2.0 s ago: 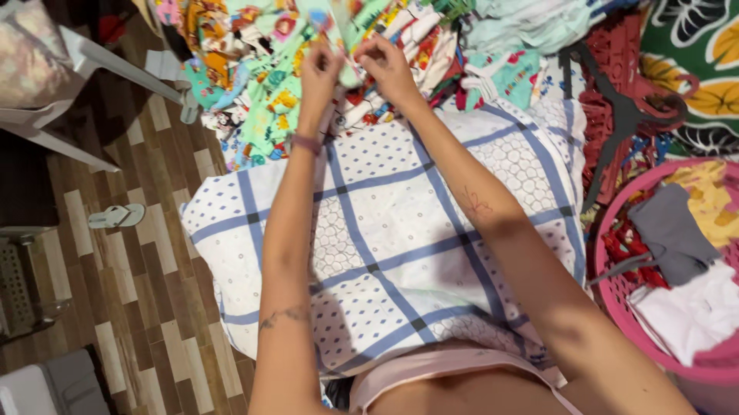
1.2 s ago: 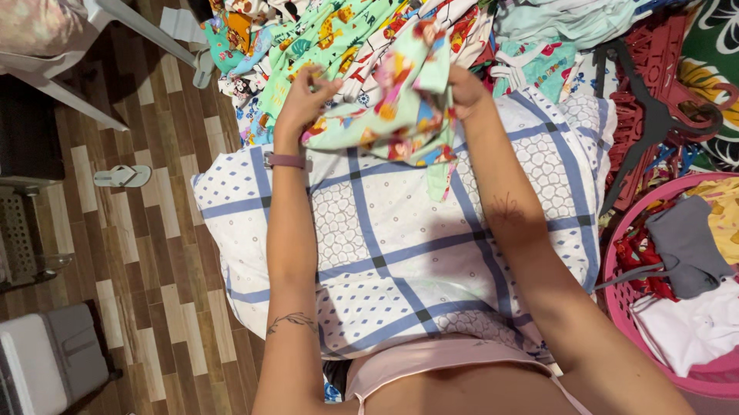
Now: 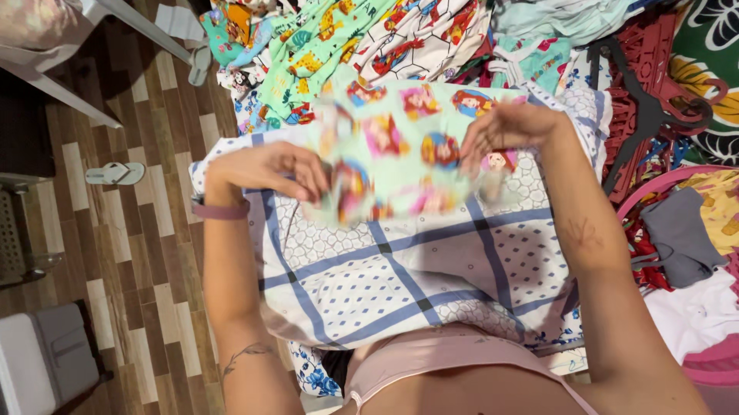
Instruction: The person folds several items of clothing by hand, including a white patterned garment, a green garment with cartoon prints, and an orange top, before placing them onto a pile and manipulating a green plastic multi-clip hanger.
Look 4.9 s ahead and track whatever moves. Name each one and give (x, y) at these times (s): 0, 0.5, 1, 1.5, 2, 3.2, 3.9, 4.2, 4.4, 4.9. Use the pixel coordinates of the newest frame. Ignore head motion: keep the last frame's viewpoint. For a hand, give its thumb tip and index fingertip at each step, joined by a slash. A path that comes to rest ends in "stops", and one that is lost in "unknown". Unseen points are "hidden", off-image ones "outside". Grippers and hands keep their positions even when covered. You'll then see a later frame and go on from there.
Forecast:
mint green princess-print shirt: (406, 150) (417, 158) (391, 106) (383, 113) (386, 21) (408, 138) (407, 135) (397, 129) (396, 133) (408, 142)
left hand: (306, 182)/(309, 173) (341, 104)/(321, 114) (272, 46)/(282, 45) (289, 65)/(275, 51) (239, 47)/(214, 16) (301, 148)/(296, 125) (344, 159)/(325, 141) (343, 77)/(324, 65) (339, 76)/(324, 64) (330, 137)/(316, 124)
right hand: (504, 98)/(481, 142) (467, 75)/(464, 77) (494, 43)/(489, 31) (481, 43)/(488, 27) (582, 27)/(584, 19) (510, 134)/(513, 119) (486, 131)/(498, 124) (446, 64)/(448, 60) (439, 88)/(438, 80) (350, 152)/(351, 128)

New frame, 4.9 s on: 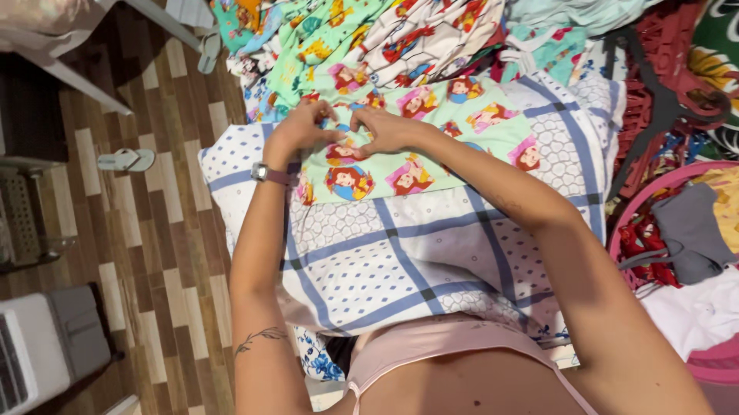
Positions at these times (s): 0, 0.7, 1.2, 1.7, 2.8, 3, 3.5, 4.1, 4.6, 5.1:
mint green princess-print shirt: (418, 144) (414, 148) (401, 146) (404, 140) (422, 156) (424, 148) (423, 147) (416, 154) (420, 150) (423, 153)
left hand: (339, 137)/(325, 124) (329, 139)/(328, 126) (330, 90)/(321, 79) (335, 74)/(327, 64) (325, 139)/(314, 142) (318, 103)/(301, 126) (314, 119)/(301, 124) (377, 204)/(362, 163) (364, 167)/(348, 131) (383, 198)/(355, 146)
right hand: (358, 153)/(360, 128) (361, 148)/(350, 130) (430, 98)/(419, 88) (452, 100)/(441, 77) (534, 106)/(535, 101) (519, 74)/(536, 99) (515, 83)/(530, 93) (443, 168)/(432, 132) (398, 156)/(420, 125) (493, 124)/(526, 114)

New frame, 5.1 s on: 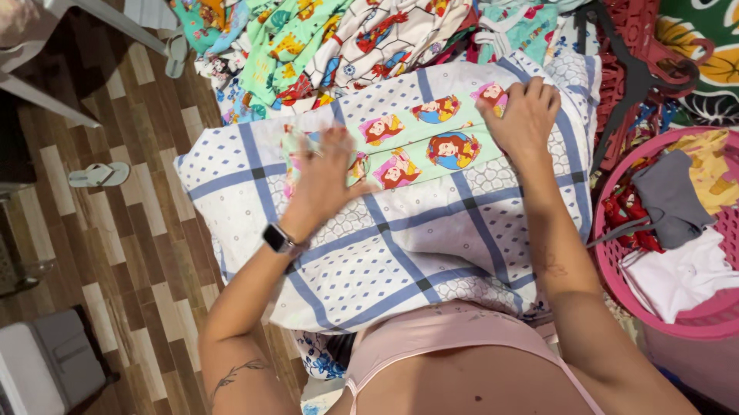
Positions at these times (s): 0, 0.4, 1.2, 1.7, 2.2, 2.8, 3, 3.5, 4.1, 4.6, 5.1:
mint green princess-print shirt: (410, 141) (389, 145) (342, 155) (342, 156) (372, 116) (485, 29) outside outside outside outside outside
left hand: (373, 190)/(340, 139) (347, 154)/(345, 131) (319, 154)/(288, 107) (360, 188)/(319, 143) (353, 158)/(331, 127) outside outside outside (480, 56)/(478, 41) (299, 17)/(299, 9) outside
right hand: (478, 105)/(509, 93) (445, 92)/(458, 70) (335, 126)/(329, 109) (372, 150)/(392, 115) (385, 101)/(376, 88) (487, 22)/outside outside outside outside outside outside

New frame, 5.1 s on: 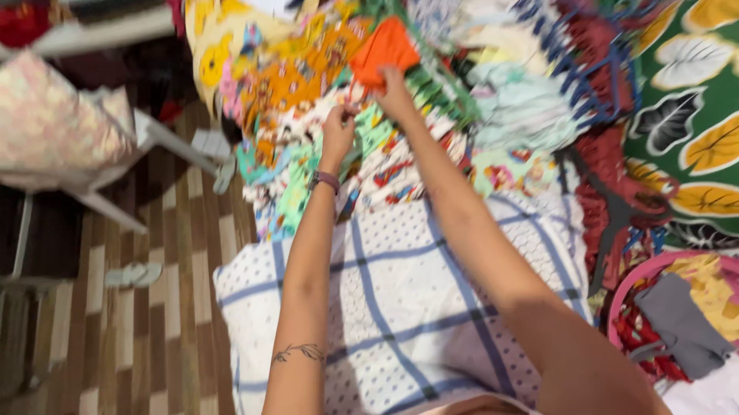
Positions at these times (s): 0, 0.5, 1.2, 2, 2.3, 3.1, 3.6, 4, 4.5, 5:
orange camisole top: (385, 53) (387, 49) (423, 150) (397, 201) (376, 140) (388, 227) (389, 224) (388, 228) (403, 200) (400, 203)
left hand: (351, 119)/(354, 113) (367, 92)/(371, 69) (389, 107)/(390, 86) (340, 209)/(337, 176) (305, 124)/(291, 94) (343, 198)/(332, 194) (351, 170)/(348, 170) (346, 169)/(341, 172) (333, 151)/(336, 149) (355, 161)/(354, 172)
right hand: (365, 86)/(371, 58) (386, 86)/(390, 78) (429, 111)/(429, 107) (428, 157)/(431, 153) (449, 103)/(436, 87) (434, 177)/(440, 176) (430, 193)/(429, 184) (418, 190)/(423, 185) (454, 136)/(456, 140) (436, 179)/(447, 186)

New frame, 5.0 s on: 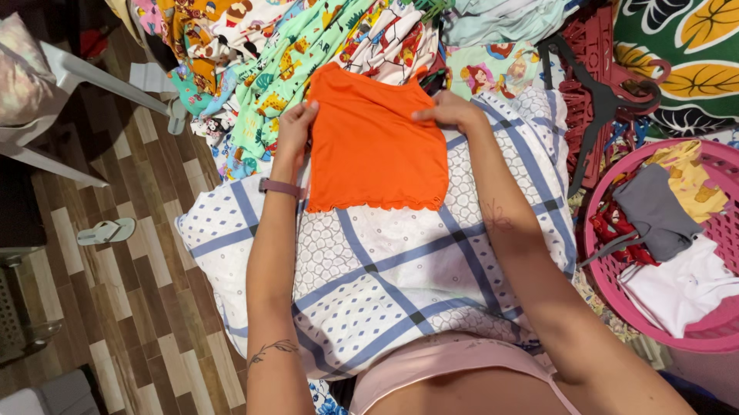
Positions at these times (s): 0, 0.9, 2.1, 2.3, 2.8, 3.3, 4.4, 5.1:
orange camisole top: (375, 144) (382, 192) (384, 197) (385, 199) (386, 191) (388, 191) (347, 217) (404, 163)
left hand: (317, 100)/(319, 113) (317, 194)/(318, 199) (334, 202)/(335, 168) (345, 194)/(344, 169) (340, 204)/(345, 179) (384, 216)/(364, 174) (327, 189)/(315, 164) (373, 114)/(372, 97)
right hand: (413, 106)/(426, 112) (438, 161)/(436, 149) (451, 178)/(444, 158) (430, 170)/(419, 143) (454, 176)/(441, 146) (405, 196)/(409, 152) (333, 207)/(322, 177) (377, 160)/(383, 109)

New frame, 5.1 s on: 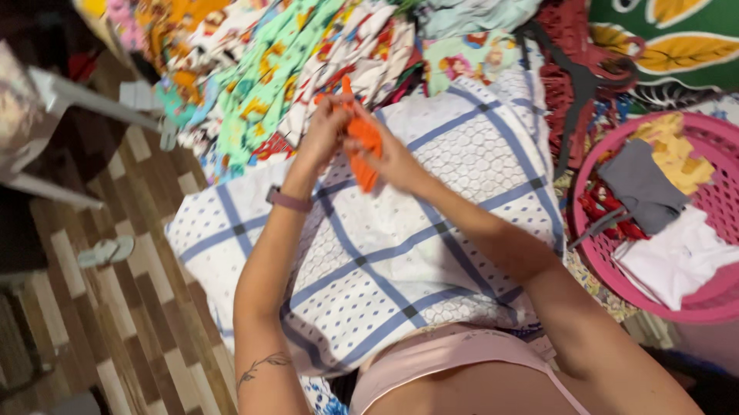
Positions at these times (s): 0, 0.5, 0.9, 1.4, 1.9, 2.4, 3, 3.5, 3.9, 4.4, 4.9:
orange camisole top: (363, 144) (470, 1) outside (468, 30) (472, 22) stops
left hand: (350, 112)/(349, 96) (399, 43)/(408, 37) (437, 17)/(431, 12) (438, 55)/(436, 54) (321, 69)/(327, 64) (336, 38)/(340, 31) outside outside outside/(366, 5) (368, 19)/(370, 19) (344, 26)/(351, 29)
right hand: (357, 156)/(359, 106) (483, 3)/(460, 1) outside/(486, 7) (444, 66)/(451, 39) outside outside outside outside outside outside/(374, 11) outside/(381, 9)

